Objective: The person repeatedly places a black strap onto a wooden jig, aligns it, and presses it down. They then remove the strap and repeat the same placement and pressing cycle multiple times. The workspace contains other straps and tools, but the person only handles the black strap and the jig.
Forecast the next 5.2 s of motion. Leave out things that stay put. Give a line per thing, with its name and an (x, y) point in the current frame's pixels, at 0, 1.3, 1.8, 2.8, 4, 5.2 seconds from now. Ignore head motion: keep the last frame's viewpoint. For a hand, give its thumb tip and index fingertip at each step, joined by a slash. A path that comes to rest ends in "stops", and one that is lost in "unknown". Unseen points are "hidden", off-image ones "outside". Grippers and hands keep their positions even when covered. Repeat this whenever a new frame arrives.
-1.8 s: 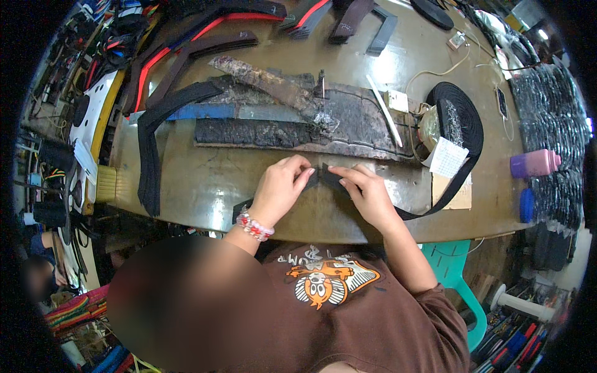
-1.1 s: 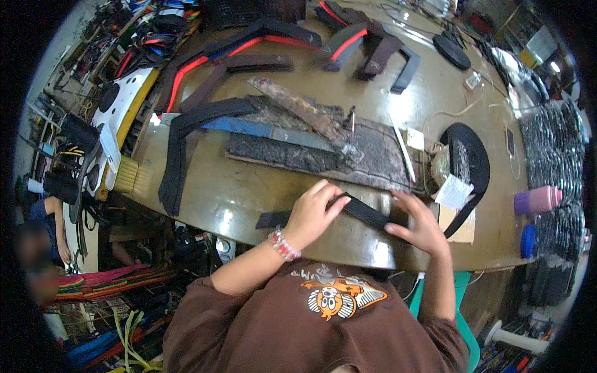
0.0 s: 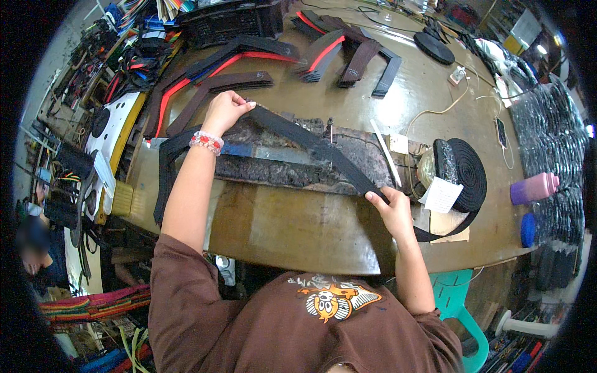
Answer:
black webbing strap: (326, 152) (320, 132) (327, 146) (361, 216) (334, 161) (394, 167)
cut black strap piece: hidden hidden hidden (310, 181) hidden (192, 116)
left hand: (253, 105)/(239, 106) (266, 116)/(270, 109) (287, 134)/(279, 120) (307, 178)/(296, 178) (253, 113)/(246, 114) (163, 120)/(159, 126)
right hand: (367, 195)/(381, 199) (352, 156)/(365, 147) (363, 171)/(376, 171) (364, 220)/(364, 209) (407, 214)/(414, 208) (404, 195)/(400, 198)

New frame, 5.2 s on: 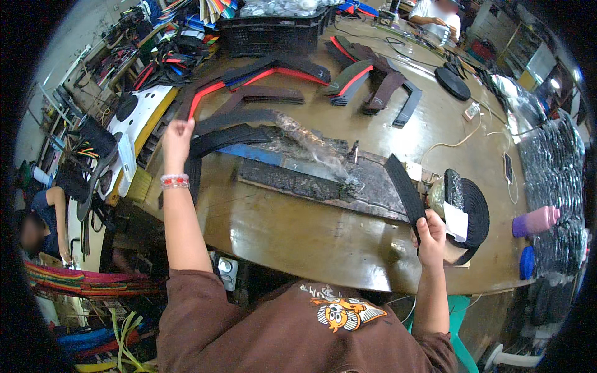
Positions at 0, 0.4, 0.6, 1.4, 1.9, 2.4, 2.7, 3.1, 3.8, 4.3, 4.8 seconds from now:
black webbing strap: (408, 191) (335, 140) (354, 163) (355, 177) (376, 221) (350, 226) (344, 220) (351, 190) (345, 168) (409, 196) (345, 137)
cut black strap piece: hidden hidden hidden hidden (329, 164) (266, 241) (272, 240) hidden hidden (225, 126) hidden
left hand: (196, 117)/(190, 122) (298, 128)/(305, 122) (300, 147)/(306, 134) (328, 157)/(300, 135) (326, 164)/(321, 163) (332, 221)/(327, 218) (337, 221)/(329, 217) (285, 139)/(278, 140) (285, 119)/(271, 118) (200, 115)/(191, 118) (296, 110)/(297, 109)
right hand: (414, 218)/(410, 221) (338, 157)/(348, 153) (387, 184)/(400, 181) (372, 202)/(379, 206) (380, 229)/(378, 217) (350, 238)/(345, 223) (345, 239)/(344, 219) (409, 250)/(417, 239) (380, 217)/(392, 227) (415, 221)/(412, 222) (367, 161)/(378, 155)

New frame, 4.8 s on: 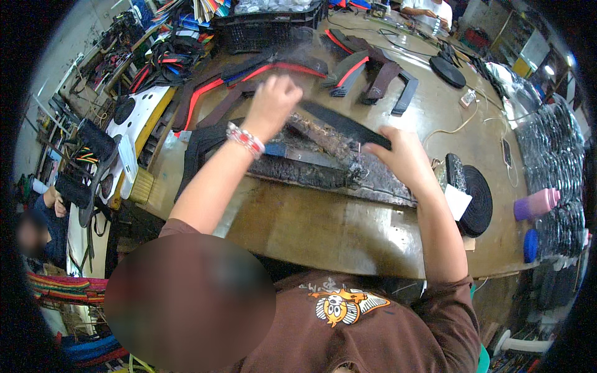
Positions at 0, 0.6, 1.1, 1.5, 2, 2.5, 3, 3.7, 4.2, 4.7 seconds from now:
black webbing strap: (347, 126) (354, 158) (390, 185) (377, 213) (348, 216) (370, 235) (356, 150) (382, 188) (336, 139) (353, 150)
cut black strap piece: hidden hidden (332, 145) (327, 170) (276, 232) (279, 228) (291, 184) (306, 134) hidden hidden
left hand: (297, 102)/(298, 100) (326, 140)/(306, 132) (332, 140)/(320, 126) (321, 159)/(315, 160) (334, 210)/(328, 208) (341, 206)/(331, 204) (288, 108)/(274, 109) (272, 108)/(260, 108) (301, 139)/(305, 128) (303, 141)/(304, 125)
right hand: (370, 148)/(380, 142) (380, 184)/(390, 190) (395, 193)/(394, 193) (382, 217)/(383, 209) (355, 226)/(348, 214) (386, 239)/(385, 216) (413, 191)/(426, 190) (396, 205)/(405, 211) (355, 155)/(360, 152) (386, 170)/(396, 168)

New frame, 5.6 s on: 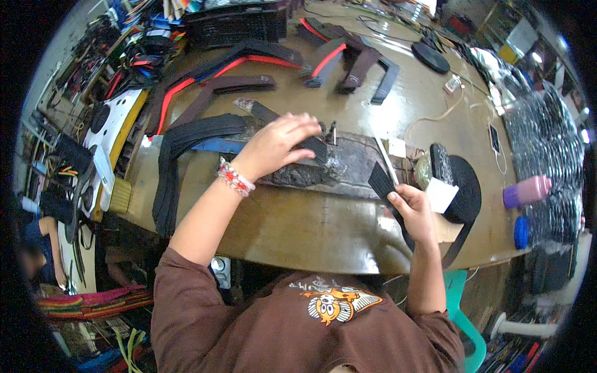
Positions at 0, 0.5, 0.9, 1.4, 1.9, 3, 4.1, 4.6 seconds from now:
black webbing strap: (383, 185) (335, 218) (330, 210) (333, 177) (328, 151) (314, 118) (372, 185) (335, 215)
cut black strap piece: (308, 145) (256, 240) (258, 235) hidden hidden hidden hidden hidden
cut black strap piece: hidden hidden hidden hidden hidden hidden (301, 136) (310, 215)
left hand: (310, 153)/(310, 134) (320, 206)/(312, 205) (320, 206)/(315, 206) (255, 133)/(248, 136) (258, 107)/(244, 108) (259, 98)/(259, 95) (308, 136)/(289, 121) (313, 207)/(305, 209)
right hand: (385, 194)/(384, 192) (343, 222)/(336, 206) (337, 230)/(329, 210) (401, 234)/(407, 220) (375, 195)/(392, 200) (340, 141)/(352, 136) (377, 197)/(377, 200) (345, 218)/(342, 208)

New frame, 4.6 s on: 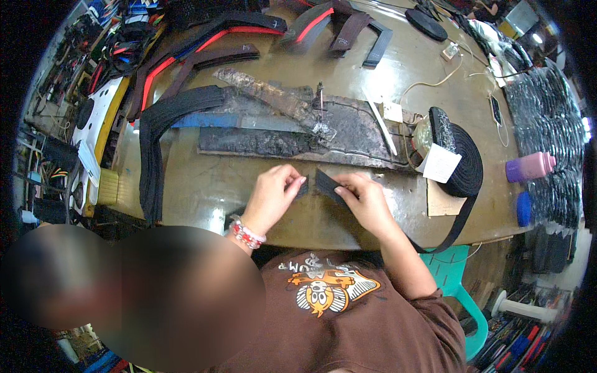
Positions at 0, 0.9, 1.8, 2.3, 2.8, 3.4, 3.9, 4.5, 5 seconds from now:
black webbing strap: (328, 186) (340, 184) (315, 119) (384, 155) (329, 172) (309, 189) (363, 199) (461, 147) (461, 147)
roll of black webbing: (464, 160) (464, 160) (464, 160) (464, 160) (464, 160) (446, 211) (484, 191) (491, 155) (491, 155)
cut black strap piece: (300, 187) (240, 214) (195, 132) (180, 98) hidden hidden hidden hidden hidden
left hand: (303, 179)/(295, 181) (305, 166)/(297, 168) (239, 78)/(225, 82) (147, 96)/(138, 101) (349, 197)/(361, 201) (325, 211)/(327, 187) (380, 223)/(387, 208) (410, 142)/(414, 101) (165, 138)/(146, 120)
right hand: (338, 189)/(335, 178) (361, 212)/(364, 177) (365, 168)/(379, 173) (401, 176)/(399, 180) (440, 187)/(446, 183) (471, 228)/(474, 220) (508, 213)/(510, 209) (465, 202)/(483, 201) (477, 202)/(490, 198)

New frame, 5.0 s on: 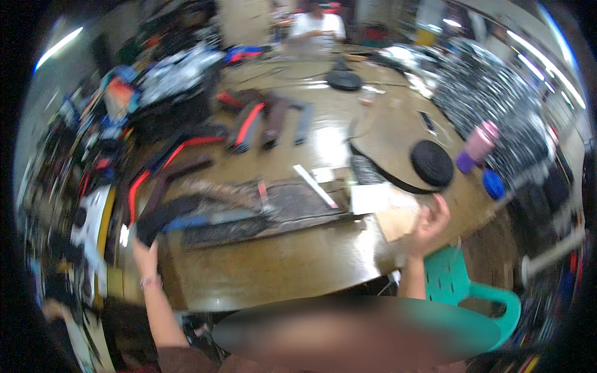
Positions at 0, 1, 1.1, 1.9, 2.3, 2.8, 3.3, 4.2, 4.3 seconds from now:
stack of black V-shaped straps: (149, 227) (328, 255) (342, 251) (342, 241) (336, 256) (338, 254) (318, 273) (269, 256) (303, 255)
white marking pencil: (315, 186) (315, 186) (315, 186) (315, 186) (315, 186) (315, 186) (315, 186) (309, 180) (301, 182)
left hand: (155, 241)/(136, 226) (313, 280)/(325, 258) (323, 268)/(342, 268) (334, 253)/(343, 261) (339, 259)/(341, 266) (315, 278)/(317, 278) (296, 301)/(300, 288) (261, 259)/(252, 252) (296, 267)/(294, 258)
right hand: (426, 209)/(435, 199) (355, 268)/(357, 246) (365, 270)/(367, 243) (354, 243)/(351, 228) (345, 261)/(335, 237) (358, 250)/(351, 236) (338, 267)/(332, 256) (319, 197)/(319, 194) (323, 193)/(323, 187)

